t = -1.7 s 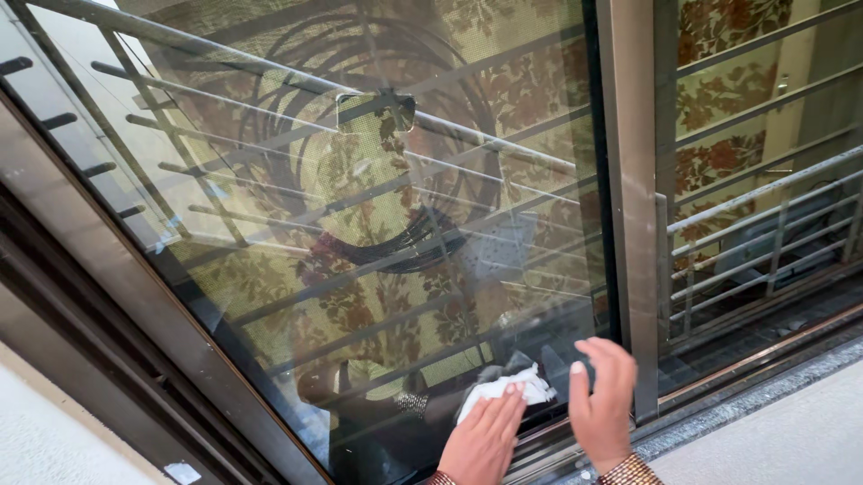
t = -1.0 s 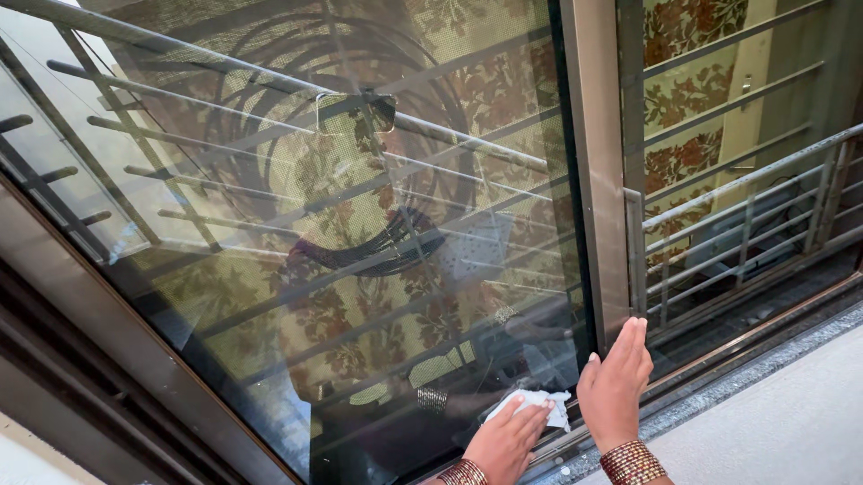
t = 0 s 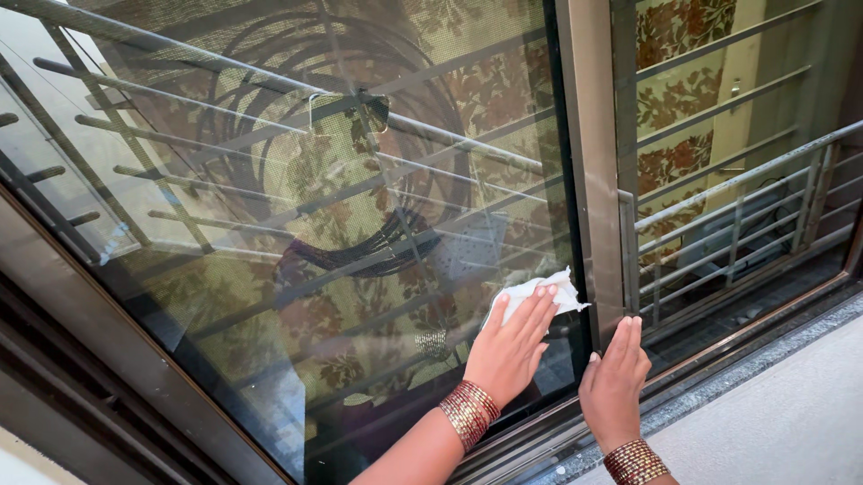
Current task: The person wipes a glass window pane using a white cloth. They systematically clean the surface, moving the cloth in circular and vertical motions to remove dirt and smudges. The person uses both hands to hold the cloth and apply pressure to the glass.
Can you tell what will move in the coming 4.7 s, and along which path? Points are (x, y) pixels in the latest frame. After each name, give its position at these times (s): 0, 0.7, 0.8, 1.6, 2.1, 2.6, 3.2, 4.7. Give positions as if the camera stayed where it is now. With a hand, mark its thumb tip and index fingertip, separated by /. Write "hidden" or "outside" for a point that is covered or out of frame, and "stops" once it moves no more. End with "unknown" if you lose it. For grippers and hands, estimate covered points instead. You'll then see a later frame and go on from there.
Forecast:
white cloth: (537, 298) (562, 382) (559, 390) (568, 308) (554, 200) (561, 206) (564, 234) outside
left hand: (545, 348)/(554, 300) (564, 436)/(574, 382) (572, 441)/(575, 387) (575, 351)/(586, 306) (578, 244)/(579, 192) (585, 254)/(587, 199) (561, 275)/(591, 229) outside
right hand: (595, 358)/(626, 321) (623, 353)/(635, 318) (625, 353)/(634, 318) (622, 355)/(634, 320) (621, 352)/(636, 320) (619, 353)/(642, 318) (608, 354)/(648, 321) (602, 356)/(641, 325)

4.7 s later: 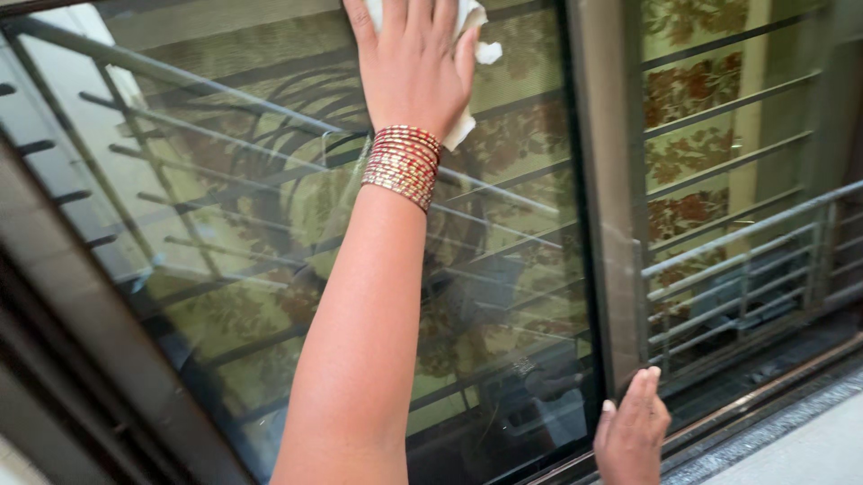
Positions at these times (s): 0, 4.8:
white cloth: (438, 30) outside
left hand: (471, 27)/outside (37, 260)/outside

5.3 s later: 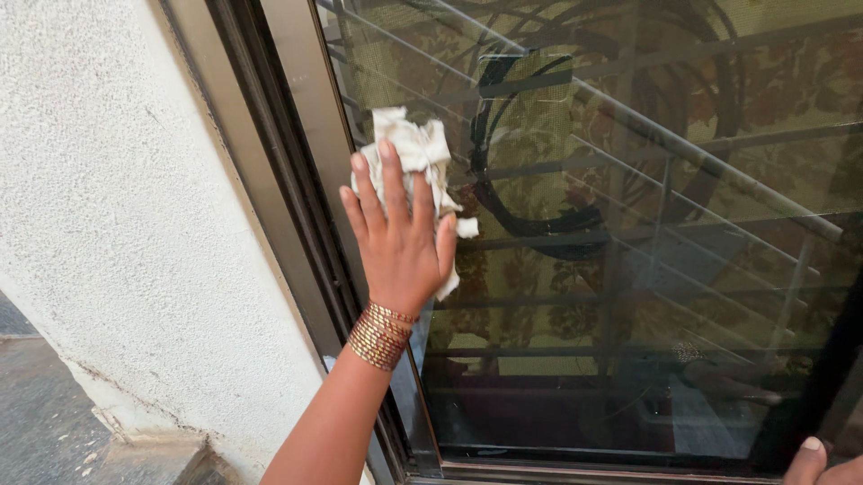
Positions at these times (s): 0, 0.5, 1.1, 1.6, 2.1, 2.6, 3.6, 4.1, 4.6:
white cloth: (409, 172) (408, 83) (552, 1) (729, 76) (671, 78) (430, 18) hidden hidden outside
left hand: (449, 211)/(420, 166) (460, 119)/(423, 71) outside (740, 145)/(754, 57) (680, 148)/(684, 69) (481, 34)/outside unknown

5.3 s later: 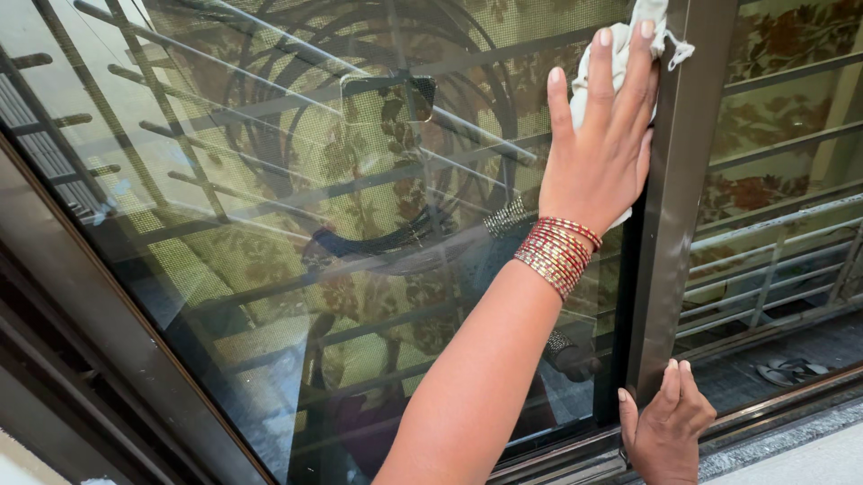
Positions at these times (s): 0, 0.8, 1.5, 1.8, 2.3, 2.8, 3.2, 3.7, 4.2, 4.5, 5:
white cloth: (623, 78) (611, 80) (622, 154) (625, 186) (623, 264) (618, 288) (598, 321) (570, 369) (562, 379) (568, 374) (575, 370)
left hand: (644, 127)/(641, 57) (635, 131)/(642, 61) (633, 196)/(633, 139) (629, 238)/(632, 185) (631, 308)/(629, 265) (625, 332)/(623, 292) (586, 369)/(600, 325) (549, 428)/(563, 391) (539, 450)/(538, 415) (534, 453)/(534, 413) (557, 471)/(545, 420)
right hand: (622, 393)/(672, 364) (623, 393)/(673, 363) (626, 390)/(678, 361) (627, 394)/(678, 365) (629, 398)/(680, 371) (603, 413)/(623, 385) (570, 411)/(597, 367) (561, 413)/(577, 374) (553, 396)/(579, 369) (566, 386)/(585, 359) (566, 385)/(581, 359)

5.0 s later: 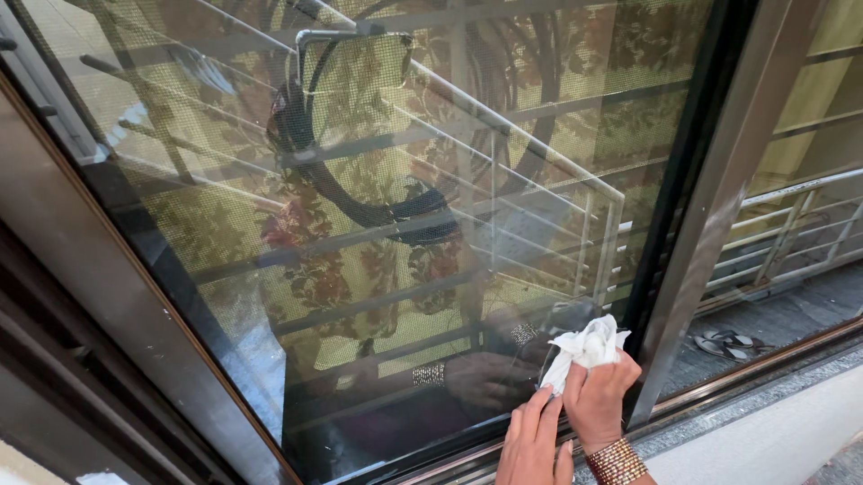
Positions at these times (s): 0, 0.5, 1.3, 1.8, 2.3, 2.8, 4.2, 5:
white cloth: (584, 350) (595, 351) (594, 364) (600, 335) (597, 375) (592, 382) (598, 364) (624, 245)
left hand: (567, 449)/(555, 399) (557, 441)/(552, 409) (541, 442)/(538, 421) (536, 435)/(533, 411) (542, 431)/(540, 410) (545, 432)/(546, 417) (547, 444)/(544, 433) (541, 442)/(536, 437)
right hand: (575, 365)/(590, 339) (564, 373)/(585, 346) (560, 379)/(598, 352) (562, 360)/(598, 328) (566, 388)/(598, 365) (561, 389)/(576, 388) (568, 378)/(587, 368) (582, 275)/(621, 238)

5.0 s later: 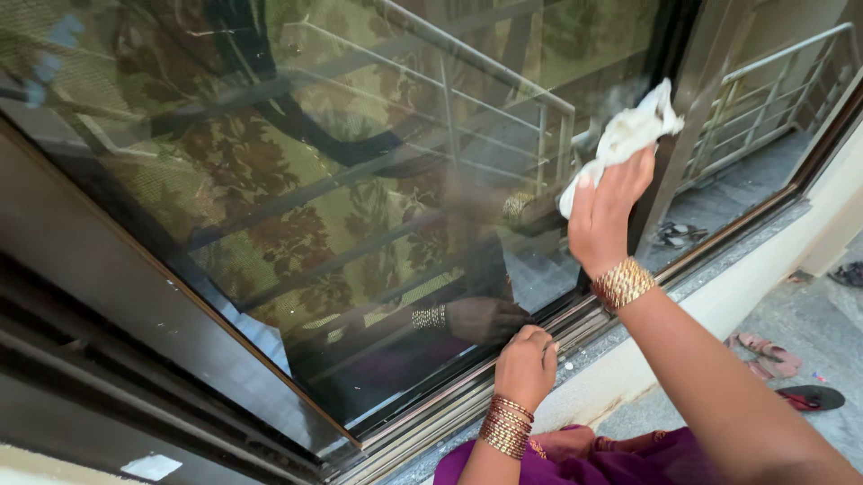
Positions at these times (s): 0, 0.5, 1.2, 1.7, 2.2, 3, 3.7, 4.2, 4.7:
white cloth: (624, 140) (636, 16) (634, 131) (606, 243) (592, 211) (520, 290) (592, 257) (486, 341) (512, 349)
left hand: (555, 347)/(549, 343) (559, 354)/(551, 343) (564, 356)/(552, 341) (564, 357)/(554, 340) (568, 358)/(557, 341) (598, 400)/(586, 349) (604, 408)/(583, 355) (608, 402)/(602, 365) (601, 421)/(597, 372)
right hand: (583, 180)/(621, 134) (607, 52)/outside (591, 172)/(629, 127) (575, 266)/(600, 238) (553, 244)/(581, 208) (505, 324)/(514, 303) (558, 287)/(569, 259) (500, 363)/(488, 350) (523, 367)/(506, 358)

